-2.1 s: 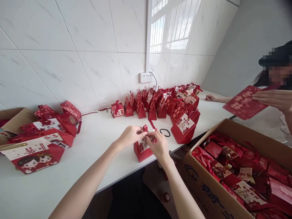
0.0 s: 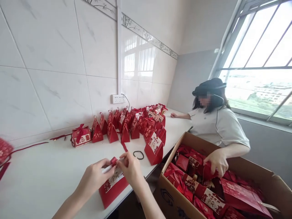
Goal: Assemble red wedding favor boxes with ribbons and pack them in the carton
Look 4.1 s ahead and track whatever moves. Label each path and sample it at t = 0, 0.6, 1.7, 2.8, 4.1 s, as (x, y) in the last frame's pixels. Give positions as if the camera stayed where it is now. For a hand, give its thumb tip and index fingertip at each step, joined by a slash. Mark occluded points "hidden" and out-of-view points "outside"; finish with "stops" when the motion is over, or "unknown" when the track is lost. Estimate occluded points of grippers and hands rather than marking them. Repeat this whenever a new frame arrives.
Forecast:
red window favor box with bride-and-groom card: (114, 184) (116, 183) (127, 173) (196, 189) (169, 183)
left hand: (114, 166)/(110, 170) (113, 168)/(115, 169) (124, 173)/(127, 171) (179, 180)/(180, 166) (154, 189)/(157, 173)
right hand: (119, 162)/(120, 159) (120, 162)/(122, 162) (120, 173)/(131, 172) (217, 166)/(213, 168) unknown

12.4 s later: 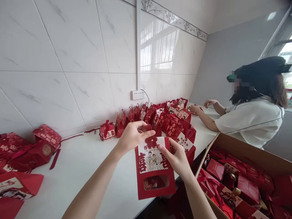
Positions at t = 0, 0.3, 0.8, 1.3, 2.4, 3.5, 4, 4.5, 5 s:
red window favor box with bride-and-groom card: (154, 167) (159, 174) (182, 192) (166, 173) (178, 218) outside outside outside outside
left hand: (157, 132)/(151, 132) (144, 120)/(148, 130) (167, 148)/(169, 138) (160, 146)/(150, 151) (184, 184)/(173, 184) (195, 203)/(180, 194) (193, 191)/(189, 186) (194, 189)/(187, 188) (196, 193)/(190, 185)
right hand: (158, 145)/(157, 145) (165, 144)/(161, 142) unknown

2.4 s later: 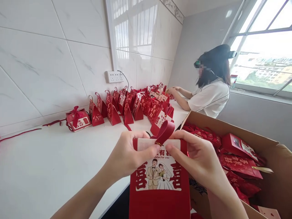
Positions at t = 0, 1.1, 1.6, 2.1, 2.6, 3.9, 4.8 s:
red window favor box with bride-and-groom card: (160, 179) (166, 181) (170, 183) (171, 185) (173, 186) (174, 192) (159, 169)
left hand: (164, 147)/(154, 151) (175, 161)/(161, 158) (172, 152)/(168, 150) (173, 149)/(167, 151) (175, 152)/(170, 149) (179, 160)/(167, 162) (156, 131)/(154, 137)
right hand: (166, 143)/(163, 141) (171, 142)/(170, 143) (173, 138)/(171, 143) (174, 137)/(167, 140) (172, 135)/(168, 137) (169, 138)/(173, 150) (192, 112)/(182, 115)

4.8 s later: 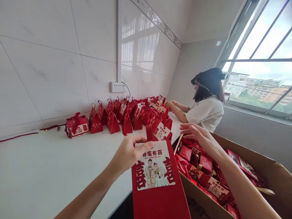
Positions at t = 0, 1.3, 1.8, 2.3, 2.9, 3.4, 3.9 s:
red window favor box with bride-and-groom card: (157, 181) (176, 202) (165, 192) (165, 202) (173, 208) (181, 210) (160, 199)
left hand: (156, 142)/(154, 148) (167, 158)/(165, 152) (164, 155)/(158, 159) (158, 146)/(156, 151) (159, 154)/(168, 152) (167, 158)/(161, 157) (159, 146)/(152, 149)

